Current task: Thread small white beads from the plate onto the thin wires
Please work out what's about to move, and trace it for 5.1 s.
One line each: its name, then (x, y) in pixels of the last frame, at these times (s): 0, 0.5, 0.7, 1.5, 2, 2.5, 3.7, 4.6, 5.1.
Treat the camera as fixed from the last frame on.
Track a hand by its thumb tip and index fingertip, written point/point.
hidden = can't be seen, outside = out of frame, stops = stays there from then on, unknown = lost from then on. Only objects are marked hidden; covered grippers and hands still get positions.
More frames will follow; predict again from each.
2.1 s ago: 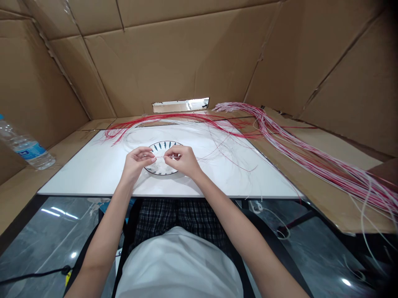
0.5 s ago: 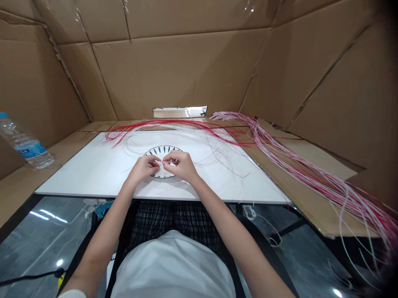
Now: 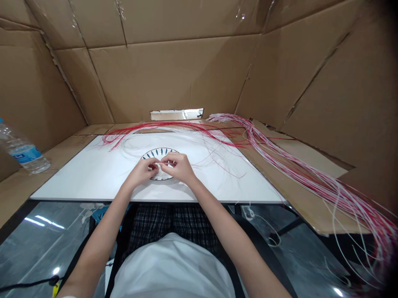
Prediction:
left hand: (158, 170)/(164, 166) (150, 160)/(148, 152) (150, 161)/(148, 153) (152, 163)/(149, 155) stops

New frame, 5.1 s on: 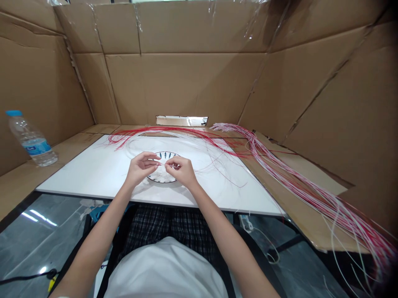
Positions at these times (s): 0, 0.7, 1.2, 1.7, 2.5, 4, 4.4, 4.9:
left hand: (159, 167)/(156, 157) (158, 166)/(153, 153) (159, 168)/(157, 155) (158, 174)/(163, 171) (157, 164)/(154, 155) stops

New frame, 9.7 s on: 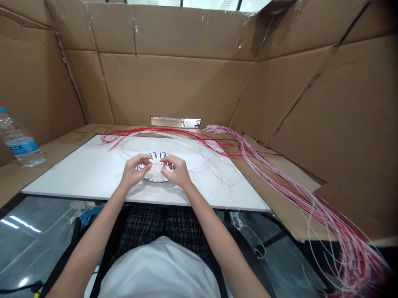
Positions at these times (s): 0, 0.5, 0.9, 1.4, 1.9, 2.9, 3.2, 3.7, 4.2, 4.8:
right hand: (165, 167)/(160, 164) (167, 167)/(161, 162) (167, 165)/(160, 160) (166, 165)/(160, 160) (167, 166)/(161, 161) (157, 168)/(157, 169) stops

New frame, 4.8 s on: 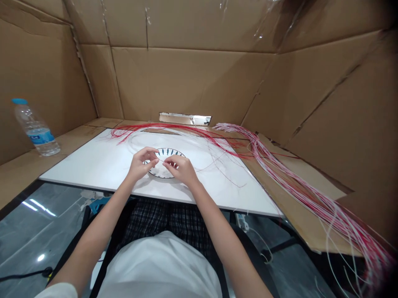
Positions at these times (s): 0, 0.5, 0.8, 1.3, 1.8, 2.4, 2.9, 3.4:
left hand: (161, 161)/(159, 153) (157, 157)/(153, 149) (158, 158)/(155, 150) (161, 162)/(163, 161) (163, 163)/(163, 165) (163, 165)/(163, 163) (164, 165)/(164, 164) (155, 155)/(155, 156)

